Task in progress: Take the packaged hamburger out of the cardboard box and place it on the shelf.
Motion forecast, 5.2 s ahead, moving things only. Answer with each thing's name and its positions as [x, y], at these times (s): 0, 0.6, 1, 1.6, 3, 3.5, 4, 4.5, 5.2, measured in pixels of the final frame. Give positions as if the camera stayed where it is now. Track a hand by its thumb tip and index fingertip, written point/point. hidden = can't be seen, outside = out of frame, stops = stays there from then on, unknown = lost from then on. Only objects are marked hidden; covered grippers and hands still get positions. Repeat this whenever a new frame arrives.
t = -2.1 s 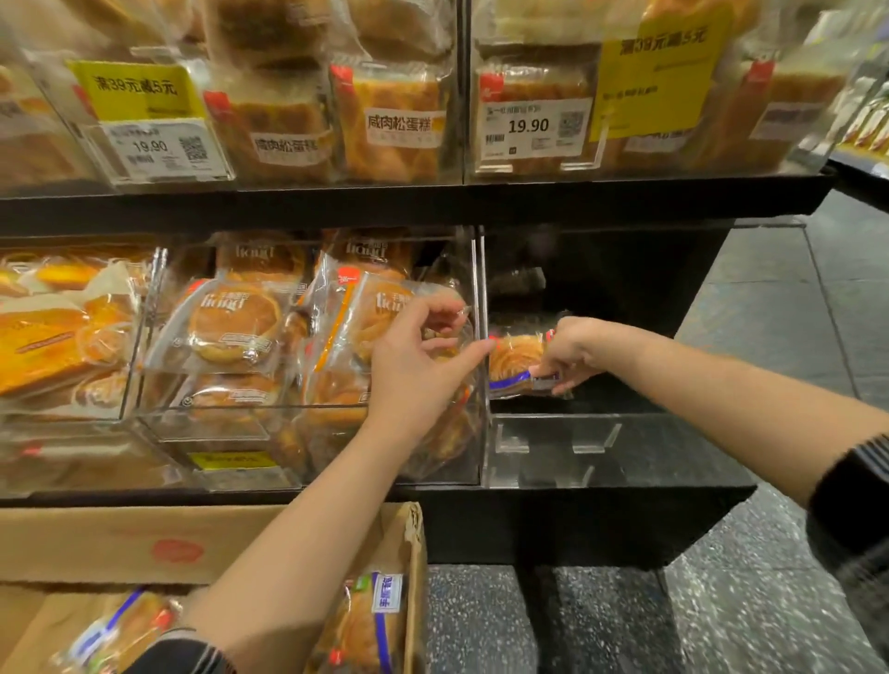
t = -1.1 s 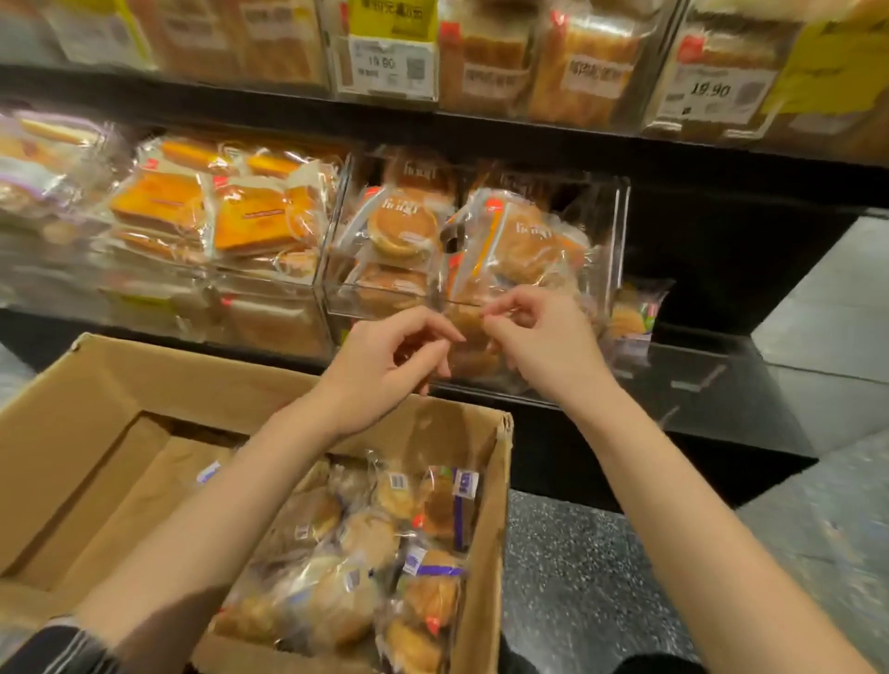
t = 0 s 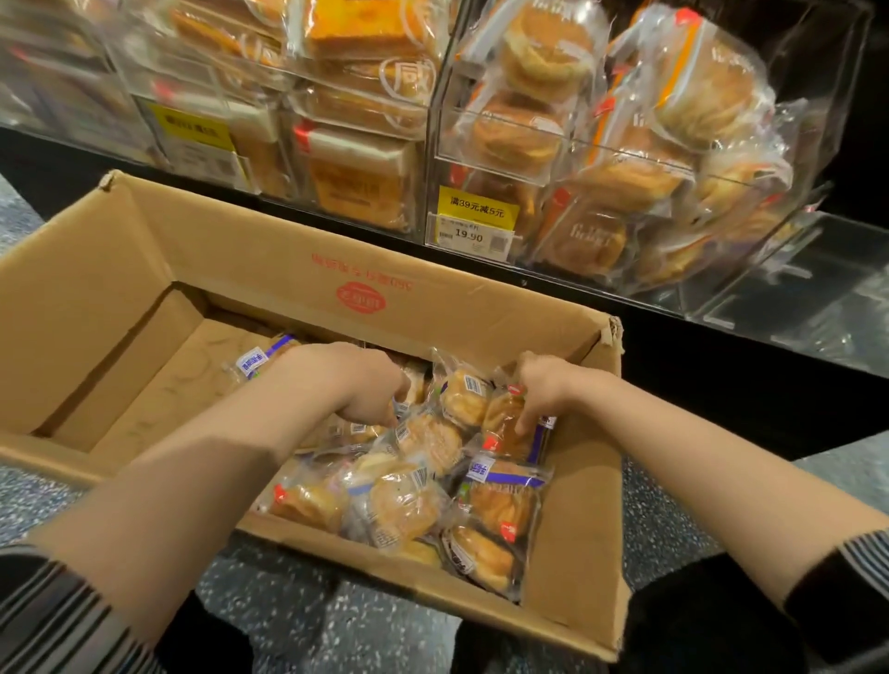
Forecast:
wrapped bun with blue stripe: [515, 424] [437, 355] [381, 341] [337, 378] [754, 96] [807, 89] [799, 121] [852, 157] [771, 275]
wrapped bun with blue stripe: hidden [485, 419] [485, 419] [472, 401] outside [874, 195] [782, 252] [819, 199] [819, 199]
left hand: [404, 414]/[408, 390] [411, 384]/[369, 276] [375, 359]/[332, 241] [334, 394]/[334, 347] [813, 91]/[738, 97] [834, 96]/[829, 59] [802, 118]/[795, 94] outside/[843, 106] [822, 159]/[847, 100]
right hand: [510, 427]/[519, 370] [434, 354]/[436, 362] [409, 326]/[409, 357] [455, 411]/[474, 378] outside [871, 180]/outside [776, 245]/[798, 229] outside [819, 268]/[814, 254]

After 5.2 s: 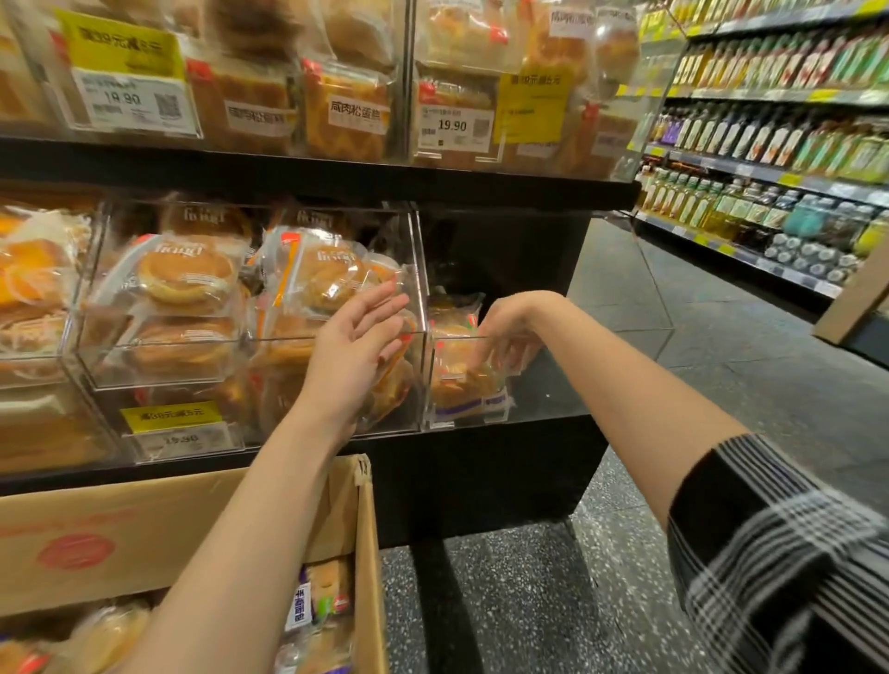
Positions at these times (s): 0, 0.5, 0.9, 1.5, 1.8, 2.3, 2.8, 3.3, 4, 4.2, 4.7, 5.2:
wrapped bun with blue stripe: outside outside outside outside outside outside [115, 650] outside [15, 661] [5, 619] outside outside
wrapped bun with blue stripe: outside outside outside outside outside outside outside outside [191, 576] [151, 513] [29, 537] [94, 570]
left hand: [395, 316]/[395, 276] [364, 319]/[374, 296] [335, 489]/[341, 488] [116, 670]/[124, 627] outside/[112, 629] [133, 651]/[108, 651] [142, 637]/[126, 613] outside [52, 592]/[2, 645] [8, 564]/outside outside outside
right hand: [471, 367]/[479, 351] [473, 375]/[479, 348] [429, 253]/[437, 253] [191, 574]/[185, 571] outside [168, 669]/[175, 669] [115, 554]/[146, 588] outside [167, 604]/[180, 548] [138, 548]/[129, 492] [34, 539]/outside [56, 568]/[83, 489]

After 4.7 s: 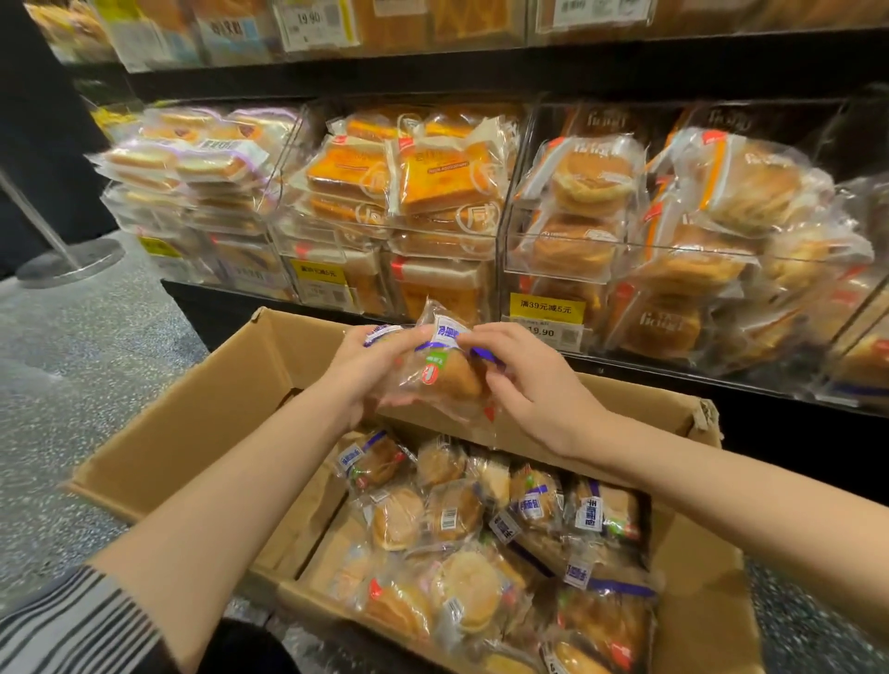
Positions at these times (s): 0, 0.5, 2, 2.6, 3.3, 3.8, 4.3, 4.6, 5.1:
wrapped bun with blue stripe: [394, 356] [424, 333] [695, 258] outside outside outside outside outside outside
wrapped bun with blue stripe: [453, 368] [481, 408] [807, 250] outside outside outside outside outside outside
left hand: [451, 329]/[408, 336] [417, 298]/[407, 303] [675, 296]/[659, 263] outside/[838, 155] outside outside outside outside outside
right hand: [478, 368]/[456, 333] [484, 395]/[481, 347] [801, 236]/[732, 249] outside outside outside outside outside outside

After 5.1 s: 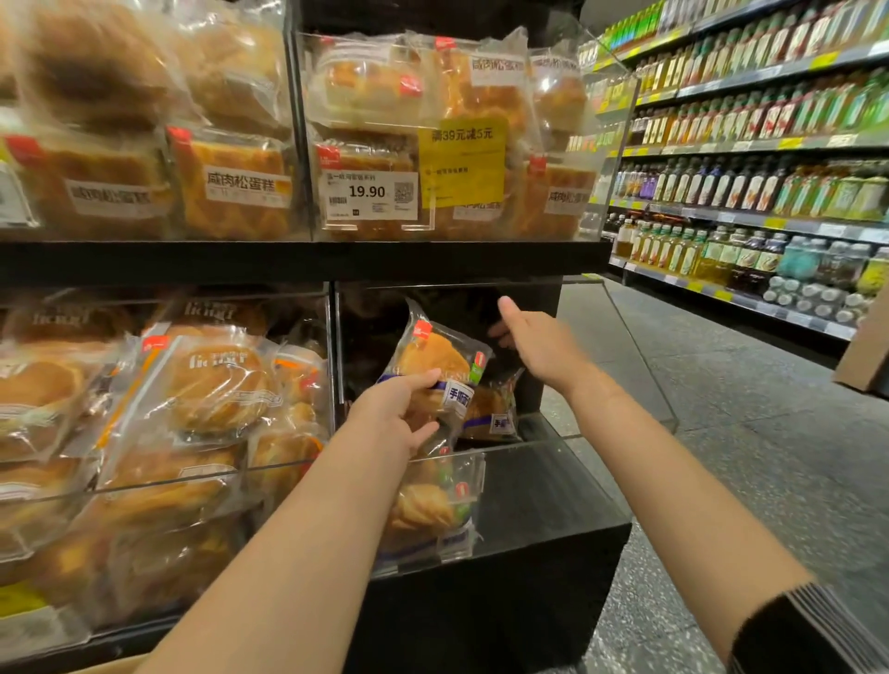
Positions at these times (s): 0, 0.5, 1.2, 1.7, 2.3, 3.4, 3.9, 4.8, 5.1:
wrapped bun with blue stripe: [435, 370] [503, 387] [486, 426] hidden hidden hidden hidden [485, 426] [485, 426]
left hand: [452, 377]/[421, 385] [415, 395]/[412, 398] [413, 358]/[429, 356] [217, 534]/[246, 542] outside outside outside outside outside
right hand: [501, 298]/[487, 330] [486, 386]/[488, 364] [465, 416]/[483, 376] [269, 402]/[277, 407] outside outside outside outside outside/[64, 618]

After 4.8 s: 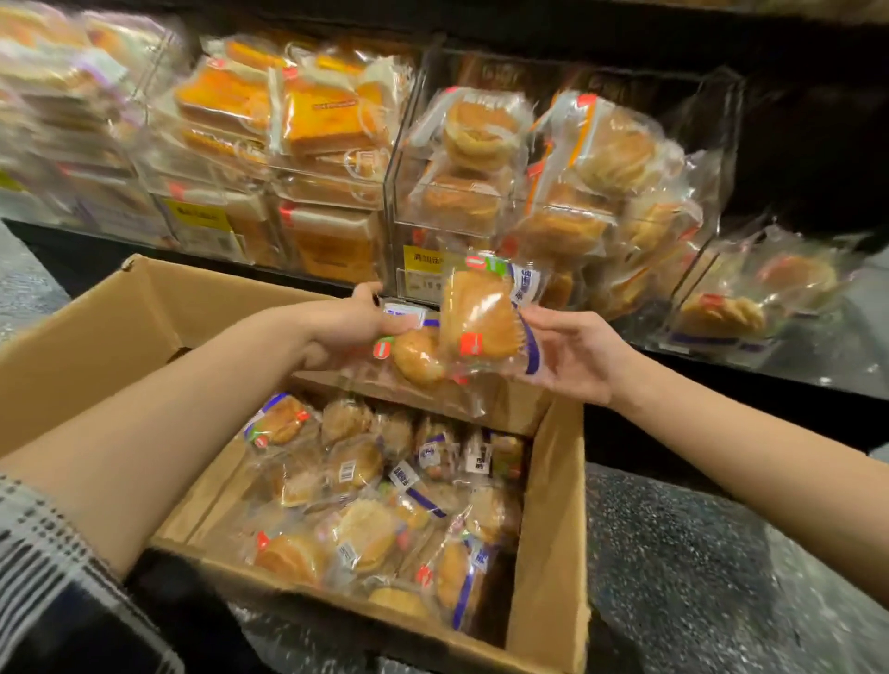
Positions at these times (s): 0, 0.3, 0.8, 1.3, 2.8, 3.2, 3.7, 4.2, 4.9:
wrapped bun with blue stripe: [420, 353] [474, 304] [571, 197] [780, 128] [822, 147] [828, 153] [830, 155] [867, 148] outside
wrapped bun with blue stripe: [486, 317] [567, 267] [736, 180] outside [858, 312] [878, 312] [844, 286] [838, 277] [838, 277]
left hand: [422, 319]/[381, 283] [484, 272]/[437, 226] [587, 208]/[562, 181] [829, 185]/[731, 107] [846, 153]/[787, 126] [839, 151]/[792, 126] [841, 164]/[795, 141] outside/[812, 150] outside/[853, 145]
right hand: [519, 311]/[489, 304] [588, 293]/[541, 269] [750, 206]/[653, 193] outside [870, 256]/[846, 212] [883, 262]/[871, 265] [885, 286]/outside outside outside/[888, 162]

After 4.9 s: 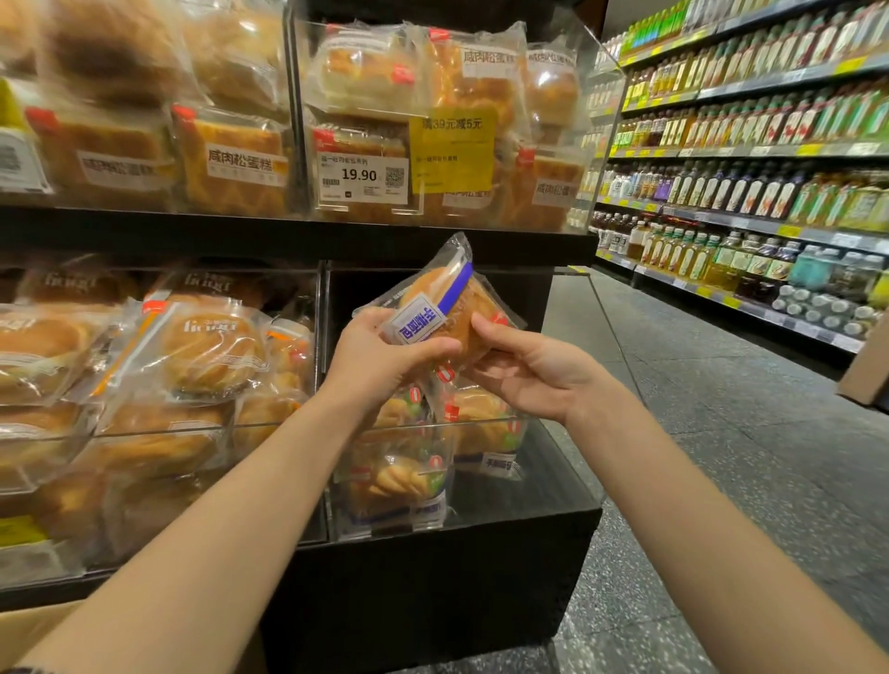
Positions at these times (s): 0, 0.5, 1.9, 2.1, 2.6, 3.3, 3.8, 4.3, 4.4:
wrapped bun with blue stripe: [444, 308] [511, 366] [495, 463] [495, 463] [495, 463] hidden hidden hidden hidden
left hand: [468, 346]/[421, 315] [381, 299]/[394, 305] [422, 355]/[438, 369] [351, 397]/[358, 408] outside outside outside outside outside
right hand: [469, 327]/[451, 326] [507, 380]/[505, 334] [496, 357]/[471, 357] [450, 345]/[415, 355] [5, 605]/outside outside outside outside outside

